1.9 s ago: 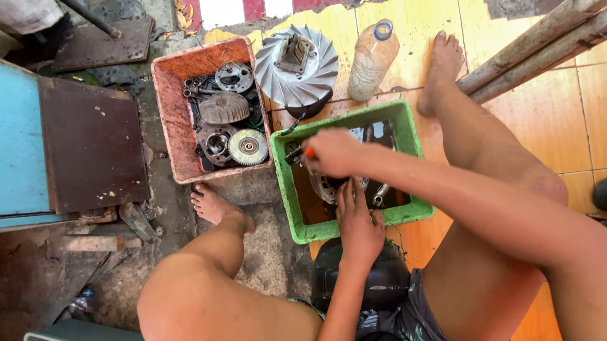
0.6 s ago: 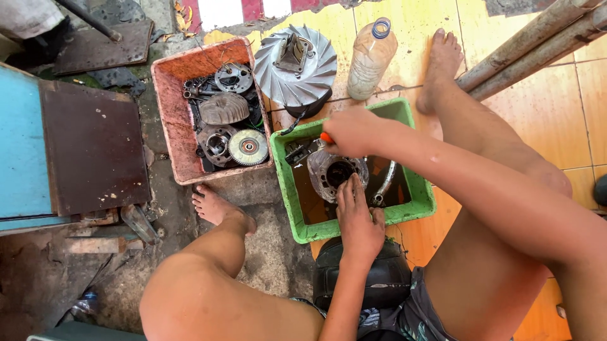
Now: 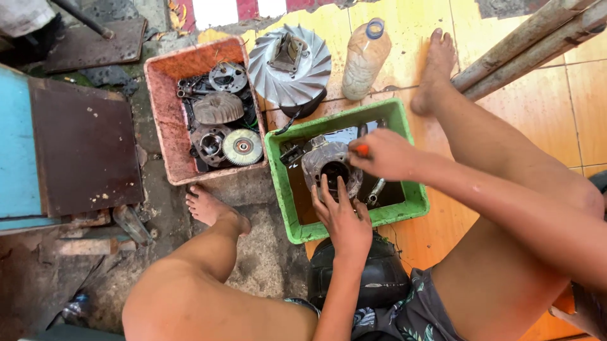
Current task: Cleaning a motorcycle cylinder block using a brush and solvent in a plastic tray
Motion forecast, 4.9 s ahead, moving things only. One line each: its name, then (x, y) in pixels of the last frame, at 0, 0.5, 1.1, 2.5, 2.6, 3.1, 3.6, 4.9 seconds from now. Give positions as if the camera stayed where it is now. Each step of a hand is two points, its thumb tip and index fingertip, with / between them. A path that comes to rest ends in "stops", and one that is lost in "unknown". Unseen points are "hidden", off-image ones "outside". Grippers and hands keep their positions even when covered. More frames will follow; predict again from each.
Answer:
orange-handled paintbrush: (358, 151) (368, 177) (372, 199) (342, 223) (340, 218) (345, 185) (341, 173) (356, 165)
left hand: (354, 203)/(338, 177) (332, 199)/(331, 178) (326, 188)/(315, 176) (318, 201)/(310, 181) (318, 201)/(311, 181) (314, 195)/(310, 179) (316, 198)/(312, 181) (319, 196)/(311, 180)
right hand: (350, 159)/(354, 157) (359, 178)/(357, 178) (368, 201)/(365, 202) (342, 223)/(343, 214) (340, 218)/(341, 211) (330, 190)/(333, 189) (337, 179)/(334, 178) (357, 180)/(354, 172)

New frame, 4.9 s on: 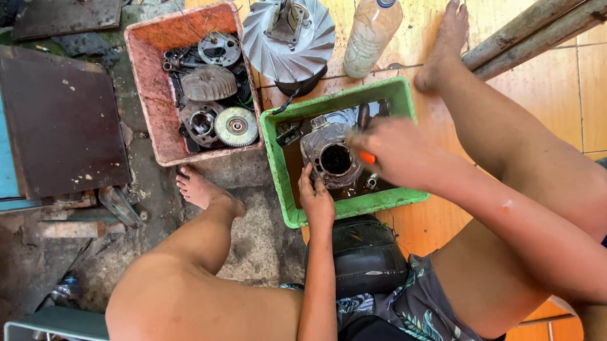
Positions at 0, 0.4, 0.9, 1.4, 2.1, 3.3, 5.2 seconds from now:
finned metal cylinder block: (332, 154) (328, 154) (327, 151) (326, 148) (330, 157) (321, 158) (352, 162)
orange-handled paintbrush: (361, 152) (353, 163) (344, 173) (339, 170) (377, 131) (347, 164) (376, 125)
left hand: (318, 183)/(309, 166) (318, 181)/(308, 165) (324, 177)/(297, 163) (329, 176)/(307, 167) (335, 119)/(320, 130) (314, 144)/(299, 149) (366, 171)/(326, 135)
right hand: (362, 168)/(359, 159) (351, 171)/(353, 167) (334, 180)/(336, 179) (333, 172)/(341, 174) (355, 129)/(364, 133) (354, 175)/(345, 163) (369, 135)/(363, 133)

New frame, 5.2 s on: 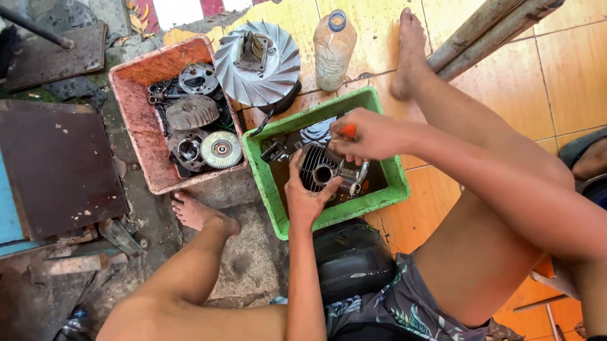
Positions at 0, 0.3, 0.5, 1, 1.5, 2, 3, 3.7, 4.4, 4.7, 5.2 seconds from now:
finned metal cylinder block: (326, 172) (327, 170) (325, 171) (325, 172) (325, 172) (324, 173) (316, 185) (315, 188) (325, 162) (329, 173) (331, 172)
orange-handled paintbrush: (343, 137) (343, 129) (343, 130) (338, 131) (326, 120) (307, 132) (300, 168) (300, 173) (302, 202) (320, 234) (334, 231)
left hand: (339, 180)/(300, 150) (336, 177)/(301, 152) (336, 178)/(304, 155) (336, 180)/(306, 156) (290, 167)/(310, 174) (280, 167)/(308, 172) (267, 173)/(304, 167) (267, 170)/(297, 162) (269, 173)/(310, 168) (270, 171)/(311, 168) (282, 165)/(311, 173)
right hand: (337, 147)/(332, 145) (337, 138)/(332, 139) (338, 140)/(337, 144) (334, 133)/(336, 142) (316, 127)/(330, 136) (295, 137)/(304, 139) (295, 171)/(306, 170) (295, 177)/(302, 178) (294, 211)/(308, 212) (326, 227)/(319, 224) (336, 242)/(330, 237)

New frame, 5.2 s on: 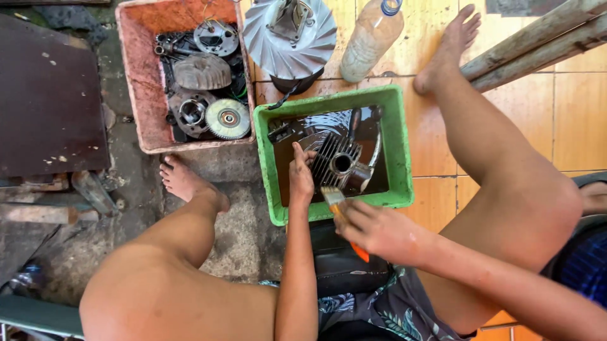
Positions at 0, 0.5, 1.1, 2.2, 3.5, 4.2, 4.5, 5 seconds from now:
orange-handled paintbrush: (345, 222) (340, 239) (386, 198) (386, 193) (392, 178) (396, 171) (395, 172) (392, 179)
left hand: (293, 147)/(321, 160) (299, 148)/(321, 158) (296, 147)/(319, 158) (308, 149)/(316, 150) (311, 150)/(324, 162) (318, 144)/(322, 173) stops
right hand: (346, 234)/(341, 228) (344, 247)/(338, 241) (376, 208)/(373, 208) (382, 191)/(371, 187) (390, 176)/(381, 174) (391, 173)/(381, 167) (393, 171)/(381, 167) (390, 175)/(379, 172)

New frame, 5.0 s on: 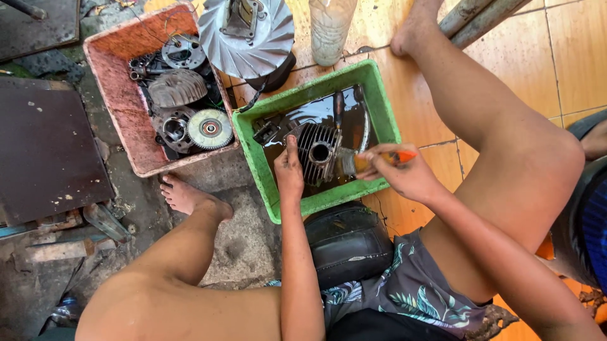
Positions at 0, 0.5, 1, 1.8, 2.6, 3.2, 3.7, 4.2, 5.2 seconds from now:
right hand: (368, 158)/(358, 156) (366, 157)/(358, 157) (370, 157)/(359, 156) (367, 160)/(359, 160) (361, 169)/(354, 170) (368, 160)/(359, 162) (367, 160)/(358, 159) (366, 167)/(356, 165) (366, 154)/(359, 153)

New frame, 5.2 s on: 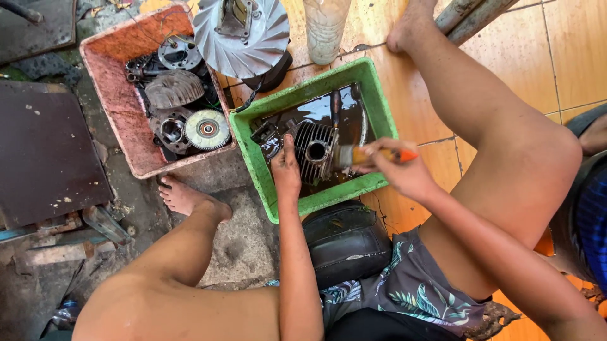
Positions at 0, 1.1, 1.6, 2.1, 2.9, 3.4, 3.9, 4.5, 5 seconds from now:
orange-handled paintbrush: (372, 155) (372, 155) (364, 177) (366, 164) (372, 180) (379, 145) (371, 128) (361, 122) (360, 112)
right hand: (364, 152)/(356, 151) (365, 159)/(356, 157) (363, 166)/(353, 163) (366, 160)/(355, 159) (365, 185)/(361, 183) (366, 157)/(368, 154) (360, 130)/(360, 128) (347, 132)/(348, 130) (347, 131)/(353, 129)

